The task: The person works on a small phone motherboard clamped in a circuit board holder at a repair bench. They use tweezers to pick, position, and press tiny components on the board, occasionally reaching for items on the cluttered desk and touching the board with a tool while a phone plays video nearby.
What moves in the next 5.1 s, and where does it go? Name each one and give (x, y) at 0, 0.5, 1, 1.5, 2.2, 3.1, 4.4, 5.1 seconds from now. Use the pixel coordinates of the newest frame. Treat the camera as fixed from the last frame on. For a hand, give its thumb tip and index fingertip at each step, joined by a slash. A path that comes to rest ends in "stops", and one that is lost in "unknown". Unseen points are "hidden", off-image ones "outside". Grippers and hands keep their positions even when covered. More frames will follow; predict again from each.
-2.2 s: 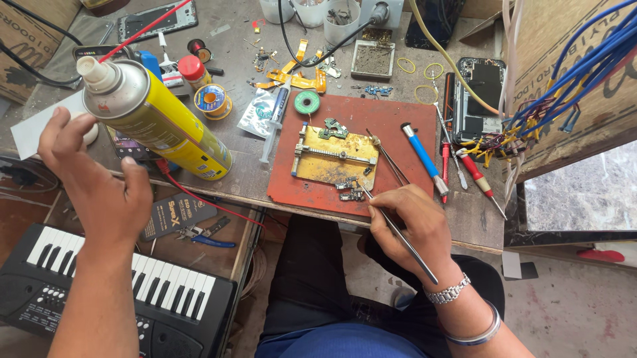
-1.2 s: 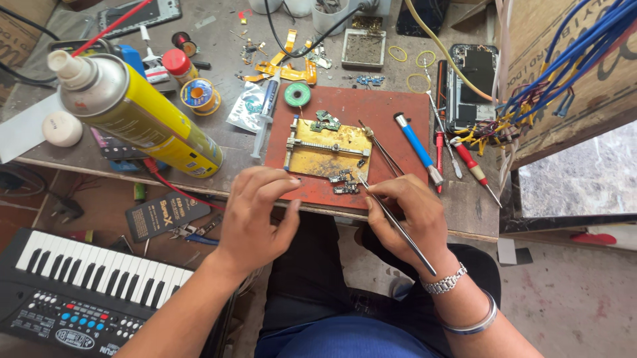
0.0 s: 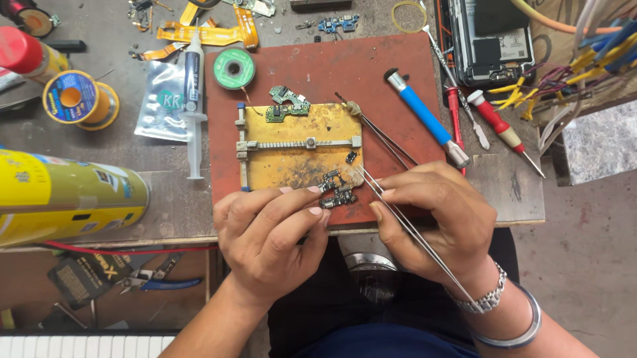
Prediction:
long silver tweezers: (416, 236) (417, 221) (410, 227) (421, 230) (452, 240) (605, 191) (412, 120) (412, 120)
metal tweezers with a blade tied to the end: (380, 133) (380, 133) (380, 133) (380, 133) (380, 133) (380, 133) (445, 179) (430, 232)
tiny black component: (350, 157) (350, 157) (353, 155) (360, 162) (382, 193) hidden (385, 215) (386, 216)
left hand: (325, 207)/(315, 211) (323, 213)/(318, 214) (325, 217)/(319, 217) (323, 211)/(323, 216) (364, 189)/(368, 181) (317, 190)/(314, 182) (373, 221)/(373, 220) (379, 220)/(368, 214)
right hand: (377, 199)/(392, 190) (374, 196)/(388, 182) (368, 197)/(379, 184) (376, 197)/(386, 191) (388, 210)/(406, 203) (470, 189)/(463, 182) (452, 198)/(442, 167) (442, 248)/(426, 218)

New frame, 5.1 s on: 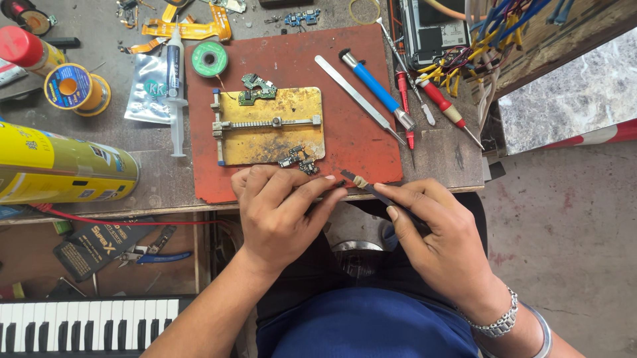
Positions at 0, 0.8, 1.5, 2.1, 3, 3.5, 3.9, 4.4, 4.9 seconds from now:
metal tweezers with a blade tied to the end: (383, 198) (377, 205) (373, 208) (379, 205) (380, 206) (374, 211) (374, 210) (378, 209) (387, 193)
right hand: (394, 212)/(380, 187) (383, 219)/(376, 195) (385, 222)/(369, 197) (388, 222)/(377, 197) (389, 223)/(381, 198) (383, 229)/(371, 203) (386, 227)/(370, 201) (395, 222)/(376, 199) (405, 211)/(389, 184)

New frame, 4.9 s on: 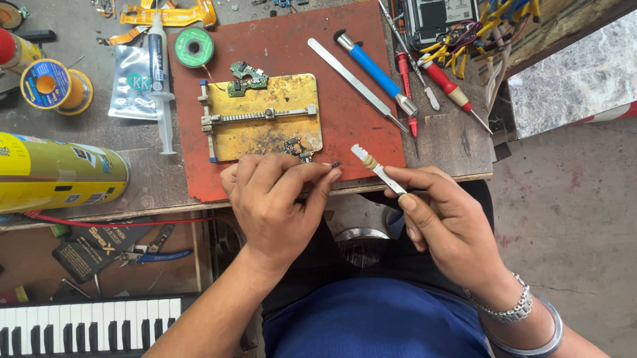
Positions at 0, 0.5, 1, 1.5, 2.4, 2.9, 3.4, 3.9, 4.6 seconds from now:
metal tweezers with a blade tied to the end: (390, 182) (394, 186) (376, 201) (373, 202) (385, 182) (360, 99) (343, 95) (344, 96) (351, 102)
tiny black component: (335, 165) (339, 172) (339, 170) (339, 172) (339, 170) (331, 168) (290, 100) (276, 92) (276, 92)
left hand: (336, 172)/(322, 172) (336, 181)/(326, 176) (337, 177)/(327, 174) (338, 178)/(325, 176) (336, 177)/(325, 177) (327, 176)/(318, 175) (289, 113)/(279, 113) (276, 119)/(270, 114) (146, 206)/(130, 221)
right hand: (409, 200)/(392, 172) (406, 204)/(393, 176) (380, 219)/(372, 192) (383, 216)/(371, 192) (395, 200)/(386, 177) (372, 131)/(348, 100) (363, 132)/(343, 106) (360, 128)/(346, 106) (358, 128)/(353, 110)

